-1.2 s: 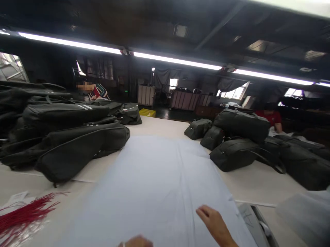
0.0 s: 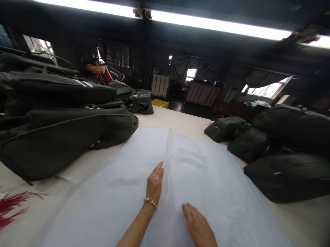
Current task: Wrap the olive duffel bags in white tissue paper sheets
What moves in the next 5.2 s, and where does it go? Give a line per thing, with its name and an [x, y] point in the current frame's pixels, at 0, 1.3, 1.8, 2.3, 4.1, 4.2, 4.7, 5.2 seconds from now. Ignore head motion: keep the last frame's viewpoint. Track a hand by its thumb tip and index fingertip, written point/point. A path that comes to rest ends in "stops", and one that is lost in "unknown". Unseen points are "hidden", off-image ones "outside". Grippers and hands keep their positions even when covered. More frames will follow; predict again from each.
white tissue paper sheet: [168, 189] [171, 195] [170, 196] [175, 203] [167, 215] [165, 207] [163, 196] [164, 196]
left hand: [161, 168]/[161, 163] [176, 237]/[173, 201] [177, 245]/[175, 206] [173, 239]/[174, 207] [179, 244]/[174, 204] [181, 245]/[174, 204] stops

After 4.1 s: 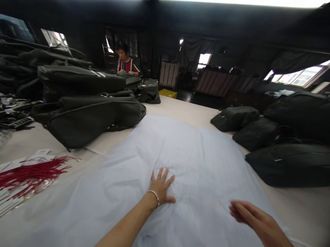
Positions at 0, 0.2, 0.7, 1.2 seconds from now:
white tissue paper sheet: [168, 182] [166, 177] [166, 170] [166, 170]
right hand: [222, 192]/[219, 195] [195, 162]/[194, 168] [185, 159]/[189, 161] [194, 159]/[196, 157]

